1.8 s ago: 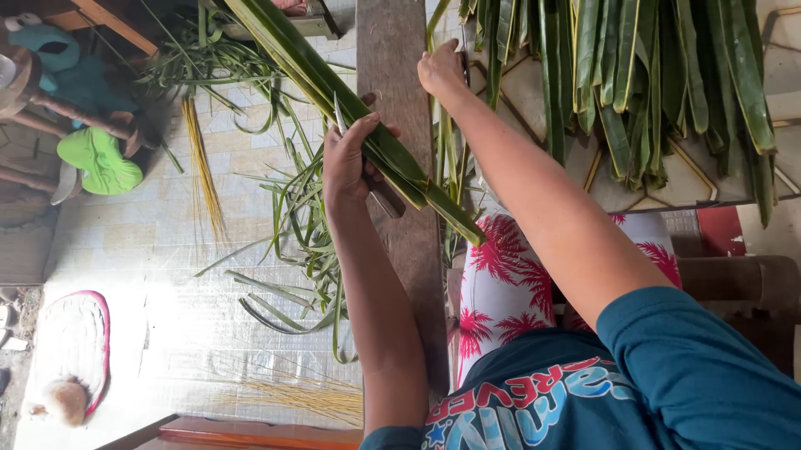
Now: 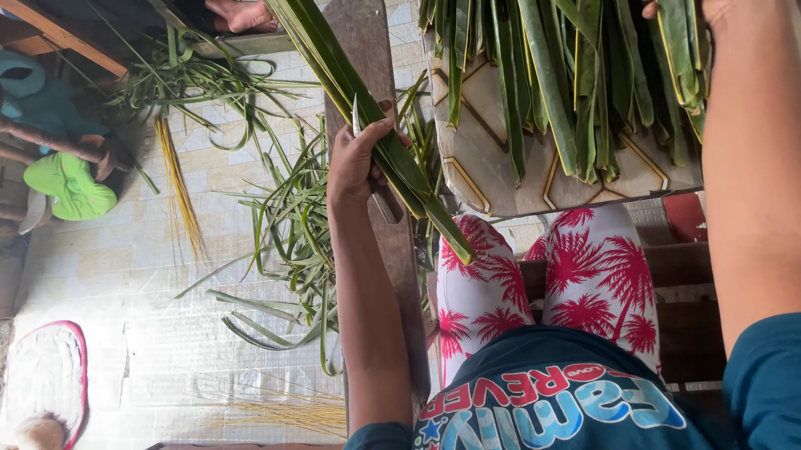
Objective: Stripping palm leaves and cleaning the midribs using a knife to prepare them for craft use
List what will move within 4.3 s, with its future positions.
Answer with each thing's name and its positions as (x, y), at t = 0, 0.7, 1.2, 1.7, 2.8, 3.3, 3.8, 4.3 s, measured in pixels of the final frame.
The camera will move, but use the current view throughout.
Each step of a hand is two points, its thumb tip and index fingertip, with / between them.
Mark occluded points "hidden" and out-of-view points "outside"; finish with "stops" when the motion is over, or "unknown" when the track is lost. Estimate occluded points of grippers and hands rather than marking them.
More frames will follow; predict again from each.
wooden-handled knife: (376, 172) (375, 172) (374, 175) (377, 173) (396, 166) (388, 167) (382, 173) (377, 173)
bundle of long green palm leaves: (350, 94) (352, 96) (349, 94) (353, 91) (389, 93) (382, 100) (374, 100) (364, 99)
narrow green palm leaf: hidden hidden hidden hidden (741, 58) (609, 58) (543, 67) (469, 57)
left hand: (389, 123)/(384, 128) (391, 119)/(386, 125) (390, 122)/(385, 128) (393, 123)/(390, 126) (424, 125)/(423, 134) (415, 120)/(414, 134) (405, 117)/(405, 129) (396, 118)/(391, 122)

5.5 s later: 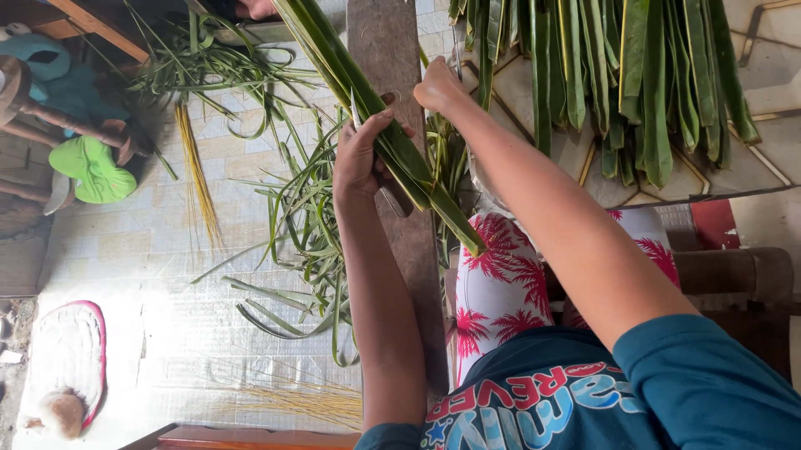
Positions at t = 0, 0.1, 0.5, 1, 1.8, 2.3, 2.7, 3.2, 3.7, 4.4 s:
wooden-handled knife: (376, 169) (375, 169) (385, 176) (391, 186) (400, 201) stops
bundle of long green palm leaves: (353, 90) (352, 90) (366, 96) (371, 101) (368, 88) (367, 89) (367, 89) (366, 91) stops
left hand: (392, 115)/(390, 119) (389, 116)/(387, 119) (404, 120)/(404, 127) (398, 124)/(397, 136) (390, 125)/(400, 119) (391, 126)/(402, 111) (391, 126)/(395, 128) (391, 125)/(396, 125) (388, 123)/(400, 110) (386, 123)/(399, 109)
right hand: (427, 95)/(442, 54) (428, 94)/(437, 64) (612, 159)/(592, 196) outside/(705, 364) (721, 26)/(739, 37) (701, 38)/(702, 29) (700, 24)/(735, 24) outside (497, 105)/(545, 96) outside

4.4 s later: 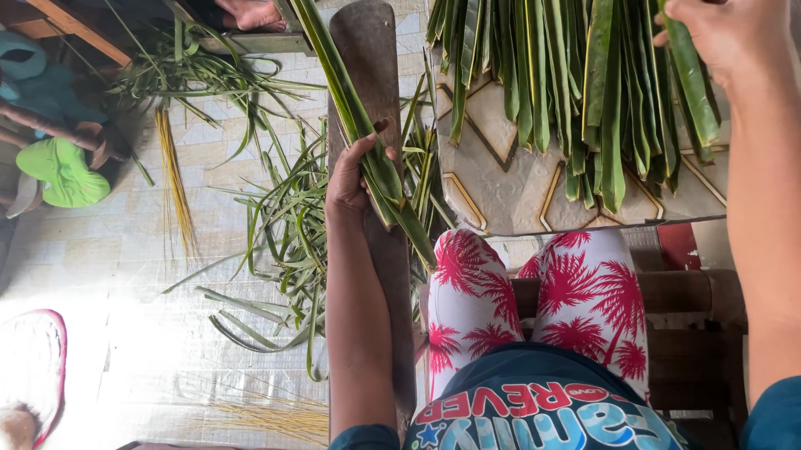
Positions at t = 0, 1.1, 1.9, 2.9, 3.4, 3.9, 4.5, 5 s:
small bunch of pale green palm leaves: (444, 25) (444, 25) outside (440, 6) (502, 28) (493, 39) (475, 61) (475, 61)
left hand: (372, 138)/(385, 124) (369, 137)/(384, 125) (378, 141)/(396, 130) (376, 145)/(379, 152) (373, 140)/(379, 149) (374, 139)/(383, 137) (375, 139)/(389, 132) (374, 140)/(385, 158)
right hand: (669, 3)/outside (455, 6)/outside outside (419, 51)/(423, 50) (476, 30)/(495, 8) unknown

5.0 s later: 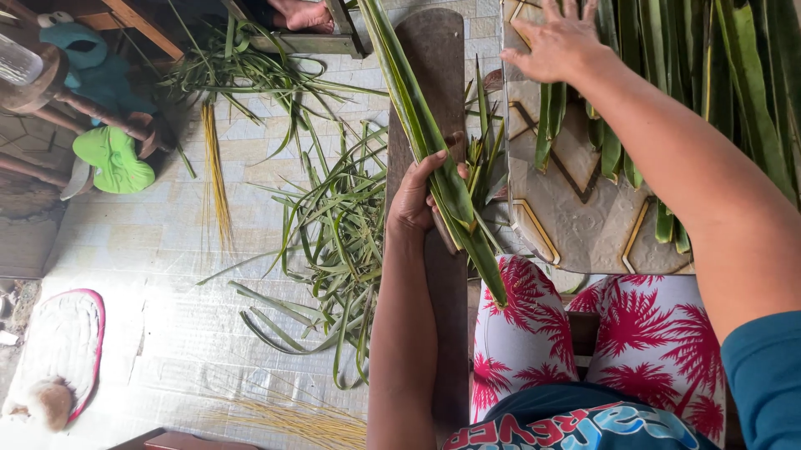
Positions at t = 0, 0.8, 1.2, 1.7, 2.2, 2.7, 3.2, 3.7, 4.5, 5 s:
wooden-handled knife: (442, 225) (446, 220) (465, 211) (458, 204) (457, 203) (460, 198) (460, 192) (450, 208) (417, 271) (414, 275)
bundle of long green palm leaves: (421, 125) (428, 124) (457, 133) (568, 104) (665, 78) (688, 82) hidden hidden hidden hidden
palm leaflet with thin midrib: hidden hidden hidden hidden hidden hidden (770, 71) (694, 119) (401, 141) (400, 145)
left hand: (445, 153)/(454, 173) (454, 150)/(470, 139) (504, 157)/(496, 165) (462, 139)/(486, 145) (461, 149)/(475, 152) (464, 164)/(476, 162) (458, 153)/(475, 146) (445, 174)/(452, 172) (416, 252)/(427, 242) (414, 255)/(424, 243)
right hand: (498, 51)/(514, 16) (532, 98)/(543, 52) (463, 209)/(487, 167) (564, 150)/(572, 152) (639, 73)/(683, 40) (670, 63)/(684, 57) (753, 41)/(737, 62) (684, 166)/(683, 136) (445, 209)/(454, 212) (449, 214)/(456, 214)

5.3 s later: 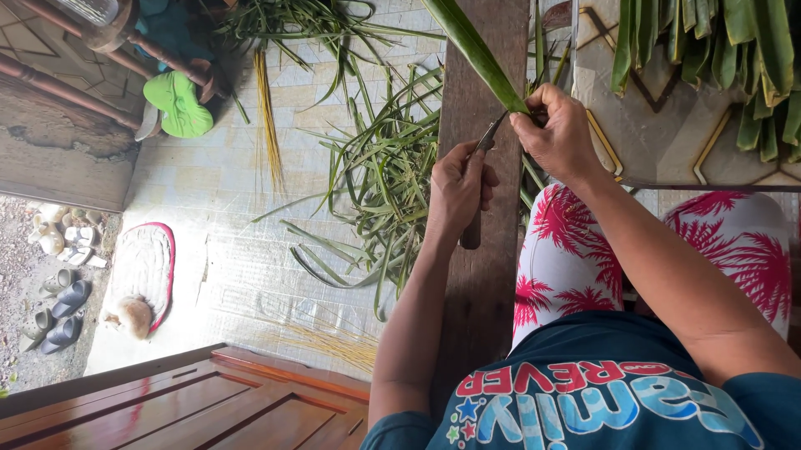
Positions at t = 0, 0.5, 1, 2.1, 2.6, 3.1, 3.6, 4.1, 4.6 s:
wooden-handled knife: (476, 176) (478, 182) (467, 175) (372, 139) (308, 121) (378, 155) (481, 166) (470, 165) (468, 166)
palm leaflet with thin midrib: (469, 44) (448, 48) (390, 68) (526, 161) (524, 151) (570, 142) (493, 101) (483, 111) (491, 104)
left hand: (479, 154)/(490, 145) (480, 155)/(493, 150) (468, 149)/(475, 150) (371, 117)/(376, 119) (308, 95)/(315, 94) (386, 102)/(396, 105) (509, 132)/(504, 160) (489, 137)/(483, 153) (485, 138)/(482, 159)
right hand: (518, 116)/(525, 117) (516, 120)/(525, 118) (505, 162)/(512, 155) unknown

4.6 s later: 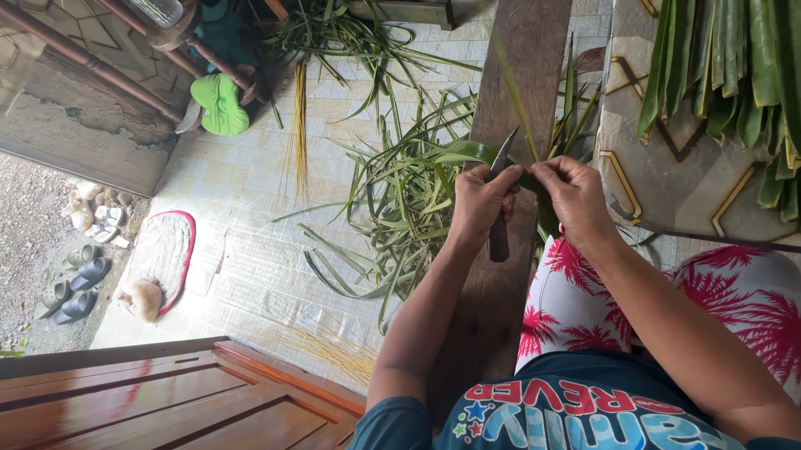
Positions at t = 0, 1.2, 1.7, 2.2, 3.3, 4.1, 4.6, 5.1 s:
wooden-handled knife: (498, 191) (457, 149) (475, 142) (499, 172) (528, 197) (526, 204) (517, 207) (518, 204)
palm leaflet with thin midrib: (528, 135) (675, 128) (618, 194) (618, 222) (555, 149) (550, 154) (546, 155) (546, 164)
left hand: (519, 166)/(513, 186) (447, 109)/(471, 113) (479, 94)/(491, 95) (518, 139)/(521, 139) (540, 169)/(547, 156) (542, 173)/(548, 159) (538, 172)/(544, 160) (535, 171)/(540, 163)
right hand: (530, 164)/(530, 171) (728, 262)/(704, 258) unknown

